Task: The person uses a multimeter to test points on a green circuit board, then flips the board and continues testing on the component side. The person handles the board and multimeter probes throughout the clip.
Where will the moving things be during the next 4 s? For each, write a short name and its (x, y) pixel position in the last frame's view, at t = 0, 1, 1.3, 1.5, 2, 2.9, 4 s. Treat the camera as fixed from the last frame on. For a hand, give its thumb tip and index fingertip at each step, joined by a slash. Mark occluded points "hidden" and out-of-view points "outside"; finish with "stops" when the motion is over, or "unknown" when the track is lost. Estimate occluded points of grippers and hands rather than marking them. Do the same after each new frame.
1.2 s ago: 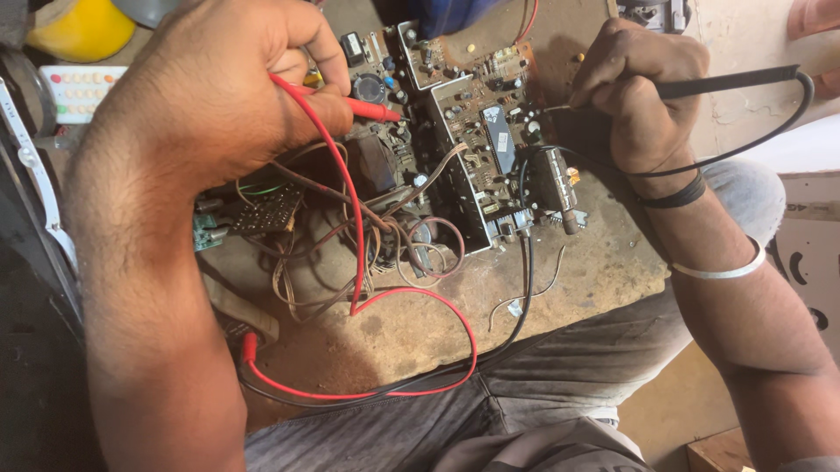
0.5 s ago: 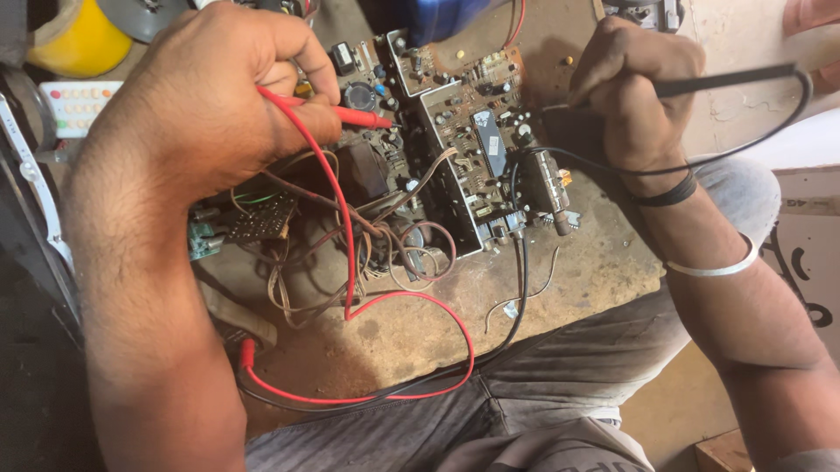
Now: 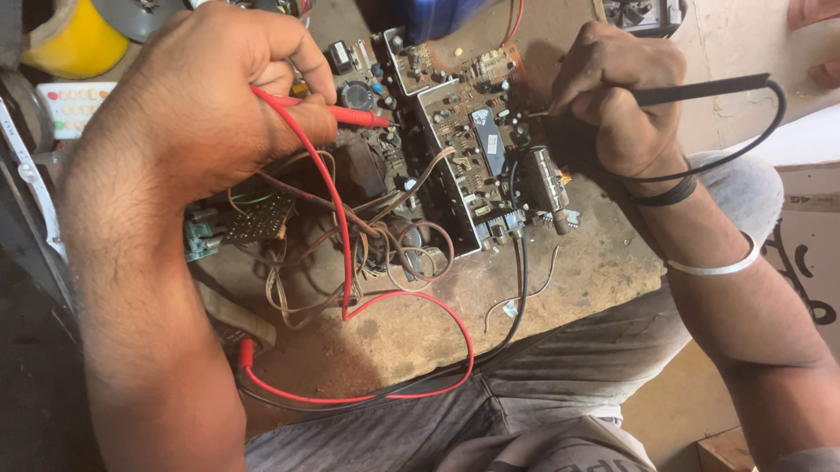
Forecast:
red multimeter probe: (344, 115) (347, 114) (349, 114) (352, 111) (354, 111) (327, 97) (340, 99)
black multimeter probe: (650, 96) (658, 101) (643, 117) (638, 121) (647, 139) (661, 141) (635, 165)
left hand: (319, 125)/(305, 106) (330, 128)/(311, 104) (330, 122)/(313, 102) (326, 123)/(313, 106) (330, 124)/(317, 106) (306, 107)/(311, 79) (320, 110)/(318, 86)
right hand: (591, 98)/(570, 105) (608, 92)/(587, 102) (593, 102)/(573, 114) (584, 107)/(572, 119) (594, 129)/(581, 138) (637, 125)/(601, 80) (596, 154)/(563, 131)

